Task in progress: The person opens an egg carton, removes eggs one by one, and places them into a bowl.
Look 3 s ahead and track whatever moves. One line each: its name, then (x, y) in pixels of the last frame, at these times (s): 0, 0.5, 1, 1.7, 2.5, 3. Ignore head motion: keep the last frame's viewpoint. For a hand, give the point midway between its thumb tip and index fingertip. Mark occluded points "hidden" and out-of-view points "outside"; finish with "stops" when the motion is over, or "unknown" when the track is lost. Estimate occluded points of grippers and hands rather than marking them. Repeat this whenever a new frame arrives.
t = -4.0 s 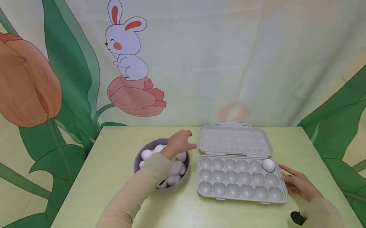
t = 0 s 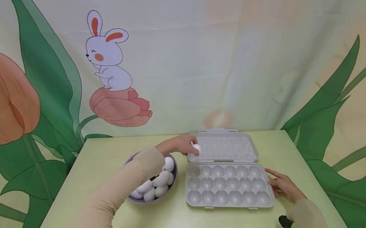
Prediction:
white egg: (195, 150) (148, 162) (128, 176) (126, 182) stops
left hand: (191, 147) (150, 156) (131, 168) (128, 172) stops

